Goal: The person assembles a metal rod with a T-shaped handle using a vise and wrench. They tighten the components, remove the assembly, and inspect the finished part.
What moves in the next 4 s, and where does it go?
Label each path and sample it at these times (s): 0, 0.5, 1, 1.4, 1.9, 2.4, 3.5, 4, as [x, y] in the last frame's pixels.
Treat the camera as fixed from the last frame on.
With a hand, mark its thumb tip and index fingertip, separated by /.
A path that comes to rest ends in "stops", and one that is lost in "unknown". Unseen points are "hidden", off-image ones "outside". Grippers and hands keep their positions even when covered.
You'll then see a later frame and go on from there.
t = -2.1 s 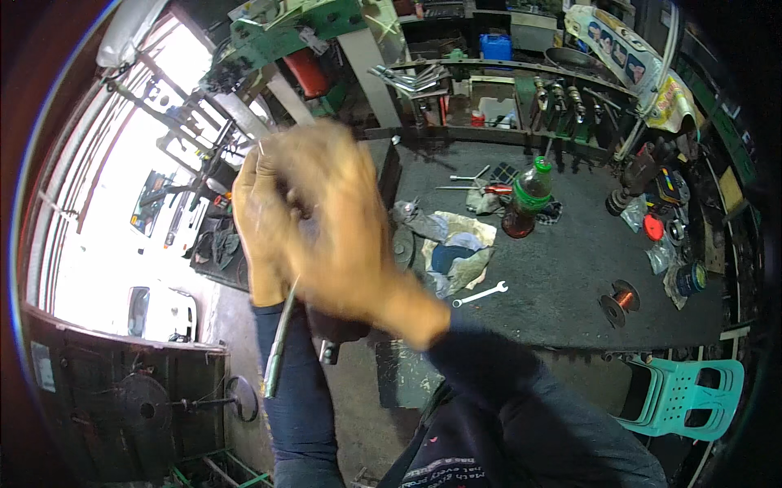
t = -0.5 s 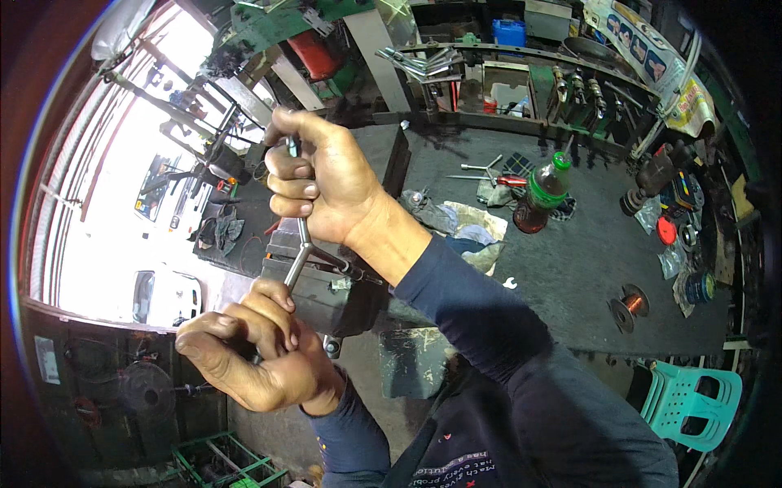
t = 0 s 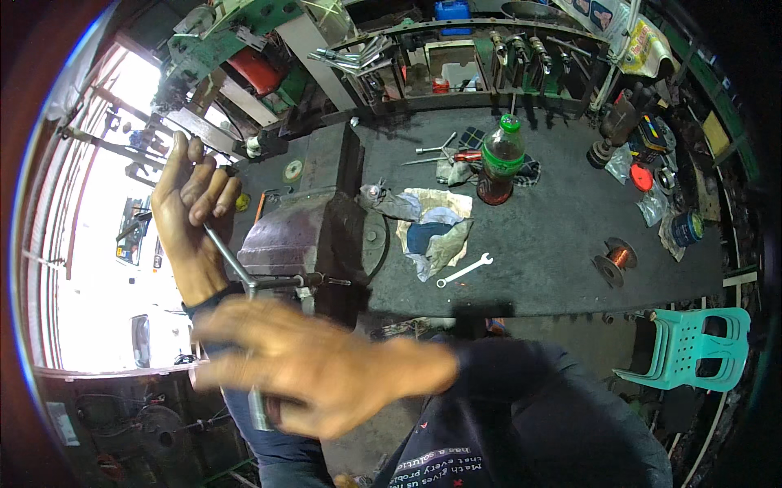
Y-shaped metal socket wrench: [252, 284] [261, 262] [254, 273] [255, 259] [260, 254] [239, 278] [253, 257] [256, 264]
left hand: [185, 124]/[204, 139] [258, 350]/[213, 322] [182, 141]/[204, 124] [182, 181]/[191, 172] [166, 367]/[164, 328] [161, 167]/[179, 154] [186, 202]/[203, 178] [194, 182]/[192, 175]
right hand: [253, 378]/[209, 326] [180, 181]/[179, 187] [223, 414]/[250, 401] [171, 208]/[190, 153] [187, 145]/[193, 172] [203, 427]/[230, 410] [234, 314]/[253, 342] [173, 196]/[183, 160]

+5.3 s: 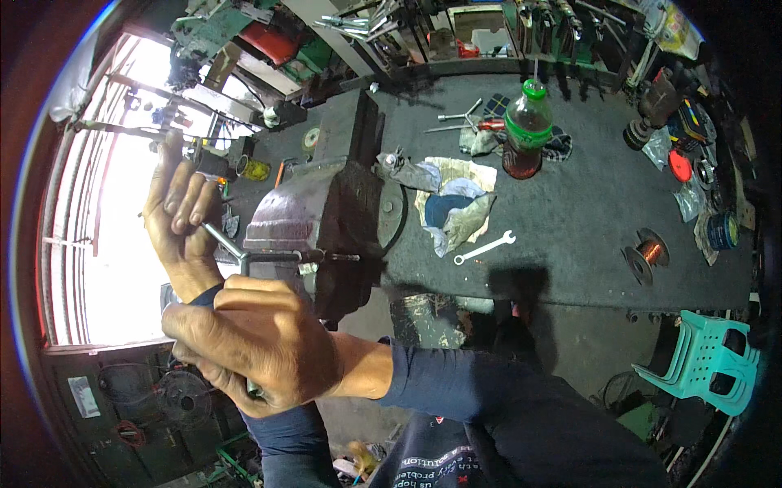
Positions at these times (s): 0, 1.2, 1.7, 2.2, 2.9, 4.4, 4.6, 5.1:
Y-shaped metal socket wrench: [244, 257] [232, 270] [244, 272] [219, 269] [244, 206] [263, 200] [260, 210] [253, 240]
left hand: [164, 163]/[176, 152] [184, 199]/[173, 205] [357, 286]/[325, 260] [276, 259]/[246, 228] [240, 251]/[213, 235] [144, 252]/[158, 229] [281, 330]/[245, 275] [363, 306]/[304, 276]
right hand: [196, 356]/[172, 315] [242, 328]/[249, 312] [170, 270]/[181, 271] [290, 225]/[250, 193] [243, 131]/[227, 168] [257, 112]/[247, 116] [210, 137]/[199, 148] [163, 164]/[170, 164]

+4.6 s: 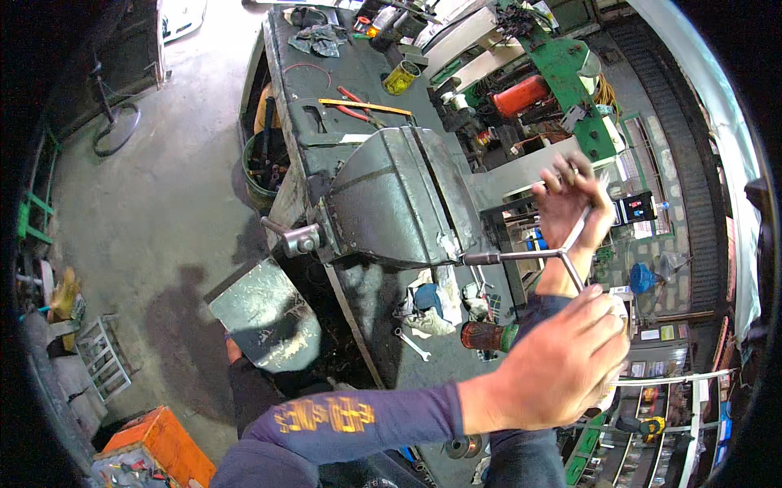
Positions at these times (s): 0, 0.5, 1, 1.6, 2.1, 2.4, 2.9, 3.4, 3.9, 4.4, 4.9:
Y-shaped metal socket wrench: [562, 253] [559, 257] [565, 218] [559, 251] [570, 233] [567, 268] [552, 254] [513, 233] [507, 241] [510, 219] [501, 220]
left hand: [612, 371]/[618, 341] [590, 379]/[599, 354] [591, 229]/[610, 189] [584, 130]/[569, 139] [565, 304]/[586, 281] [503, 278]/[505, 272] [537, 347]/[574, 315] [479, 244]/[486, 232] [464, 252]/[480, 239] [460, 252]/[473, 239] [457, 254]/[470, 236]
right hand: [588, 184]/[573, 153] [603, 151]/[582, 130] [451, 235]/[478, 240] [568, 325]/[575, 306] [471, 182]/[471, 157] [592, 340]/[587, 323] [579, 119]/[507, 134] [567, 296]/[538, 242] [546, 257]/[535, 220] [563, 203]/[513, 191] [555, 229]/[514, 210]

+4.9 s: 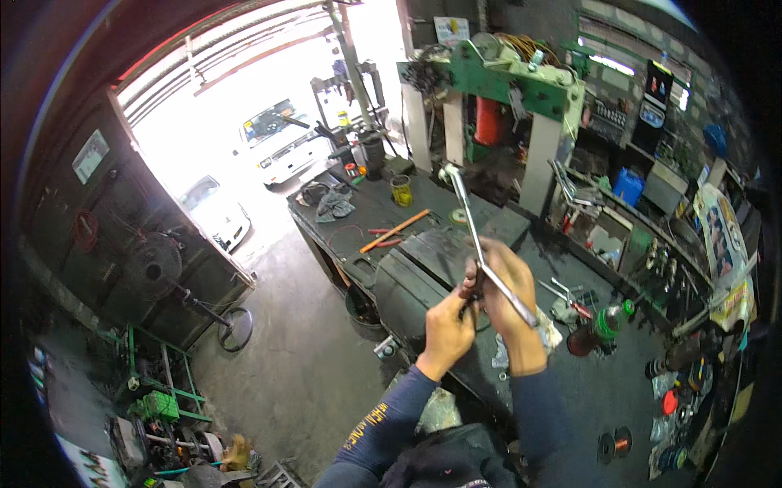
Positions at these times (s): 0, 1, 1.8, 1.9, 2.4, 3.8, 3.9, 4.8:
Y-shaped metal socket wrench: [481, 265] [508, 270] [509, 271] [509, 265] [497, 253] [482, 268] [511, 270] [493, 262]
left hand: [480, 304]/[480, 287] [491, 304]/[487, 286] [495, 308]/[491, 291] [495, 306]/[489, 287] [495, 298]/[491, 282] [483, 303]/[479, 289] [491, 299]/[484, 293] [483, 300]/[485, 284]
right hand: [502, 248]/[480, 254] [519, 283]/[508, 261] [522, 262]/[498, 262] [523, 231]/[495, 260] [494, 212]/[473, 253] [489, 255]/[470, 246] [499, 287]/[499, 261] [507, 262]/[498, 244]

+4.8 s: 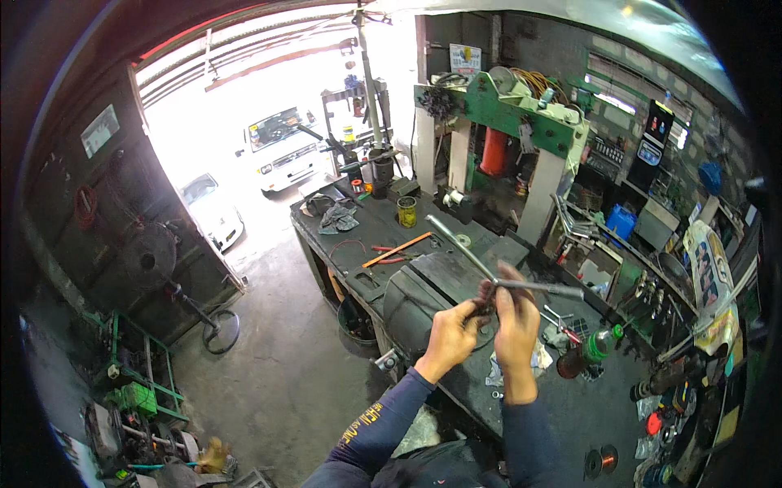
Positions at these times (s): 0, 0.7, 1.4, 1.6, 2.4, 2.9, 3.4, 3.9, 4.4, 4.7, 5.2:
Y-shaped metal socket wrench: [495, 283] [479, 281] [499, 284] [501, 277] [499, 285] [504, 281] [507, 281] [496, 277] stops
left hand: [482, 318]/[484, 303] [484, 317]/[480, 303] [483, 318]/[484, 300] [485, 315]/[483, 298] [483, 288]/[476, 253] [481, 316]/[487, 302] [485, 319]/[485, 306] [476, 315]/[476, 308] [489, 322]/[486, 301] [484, 319]/[479, 300] [488, 307]/[485, 284]
right hand: [510, 282]/[501, 266] [479, 247]/[455, 268] [505, 301]/[508, 275] [511, 253]/[488, 273] [539, 264]/[501, 268] [509, 293]/[502, 277] [497, 297]/[508, 273] [496, 281]/[490, 268] [499, 286]/[493, 269] [538, 271]/[500, 275] [481, 298]/[483, 279]

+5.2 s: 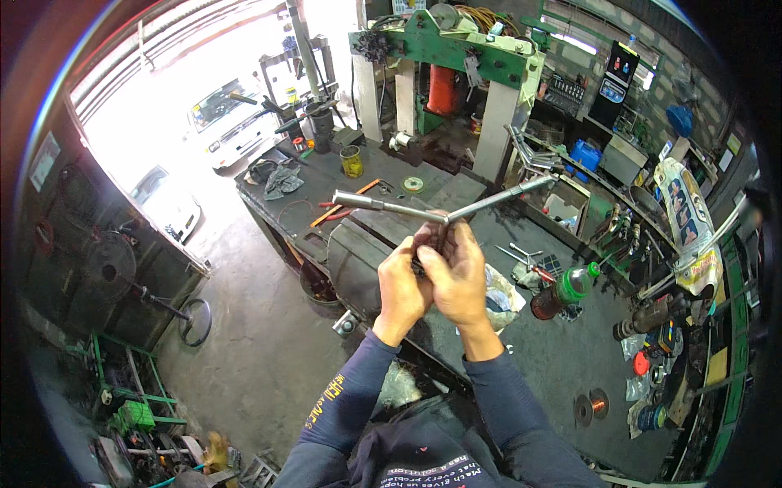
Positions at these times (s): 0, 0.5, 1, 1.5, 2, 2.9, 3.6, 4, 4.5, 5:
Y-shaped metal socket wrench: [446, 220] [445, 217] [449, 223] [427, 237] [424, 223] [439, 222] [453, 213] [453, 214] [444, 214] [454, 208]
left hand: [439, 253]/[432, 228] [435, 254]/[434, 248] [438, 268]/[436, 253] [431, 270]/[425, 253] [434, 271]/[430, 256] [435, 263]/[430, 246] [441, 261]/[433, 246] [440, 267]/[436, 251] [433, 263]/[435, 245] [449, 266]/[444, 250]
right hand: [427, 245]/[427, 223] [446, 235]/[451, 203] [448, 226]/[433, 203] [419, 258]/[464, 216] [417, 188]/[383, 212] [433, 238]/[455, 206] [461, 179]/[433, 212] [432, 241]/[472, 197] [452, 220]/[447, 200] [454, 172]/[427, 212]

